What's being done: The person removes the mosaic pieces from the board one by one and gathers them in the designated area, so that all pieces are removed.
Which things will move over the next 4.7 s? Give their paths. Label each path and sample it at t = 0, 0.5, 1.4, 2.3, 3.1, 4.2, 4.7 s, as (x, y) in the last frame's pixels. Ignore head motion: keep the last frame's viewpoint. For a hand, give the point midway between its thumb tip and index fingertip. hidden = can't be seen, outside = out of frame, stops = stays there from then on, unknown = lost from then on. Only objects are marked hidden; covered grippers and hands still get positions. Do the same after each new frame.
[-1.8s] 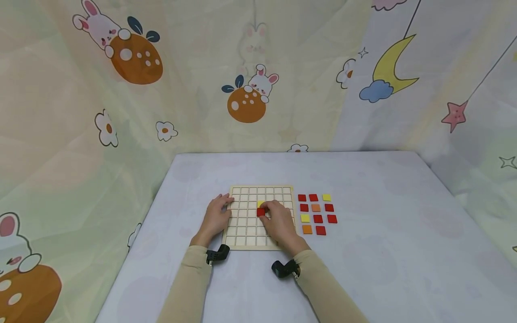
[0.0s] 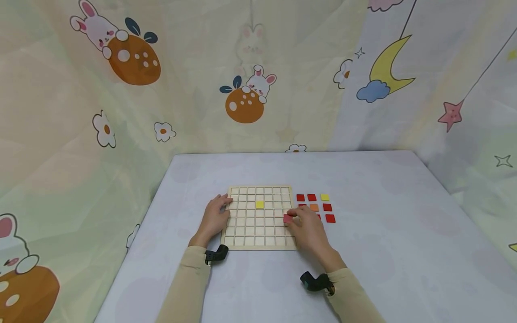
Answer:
red square mosaic tile: (288, 218) (296, 223) (323, 222) (334, 228) (334, 231) hidden (333, 231)
right hand: (288, 219) (298, 226) (326, 223) (337, 230) (337, 232) (307, 219) (285, 216)

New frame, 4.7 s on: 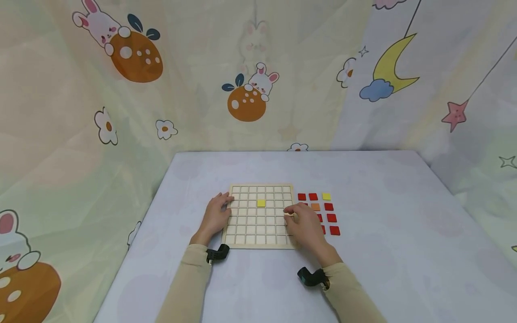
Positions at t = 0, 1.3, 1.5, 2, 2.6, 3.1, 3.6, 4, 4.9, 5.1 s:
yellow square mosaic tile: (261, 204) (261, 204) (261, 204) (261, 203) (261, 203) (268, 202) (277, 205) (292, 205) (309, 223) (311, 227)
right hand: (286, 215) (264, 202) (264, 203) (263, 204) (262, 204) (269, 203) (278, 206) (293, 206) (311, 226) (311, 230)

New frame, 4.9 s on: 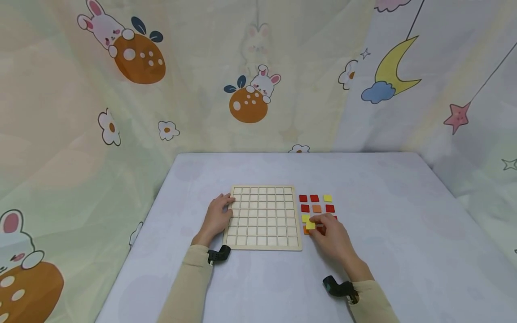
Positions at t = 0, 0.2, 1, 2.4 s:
yellow square mosaic tile: (310, 225) (312, 229) (310, 239) (310, 241)
right hand: (312, 228) (313, 232) (311, 243) unknown

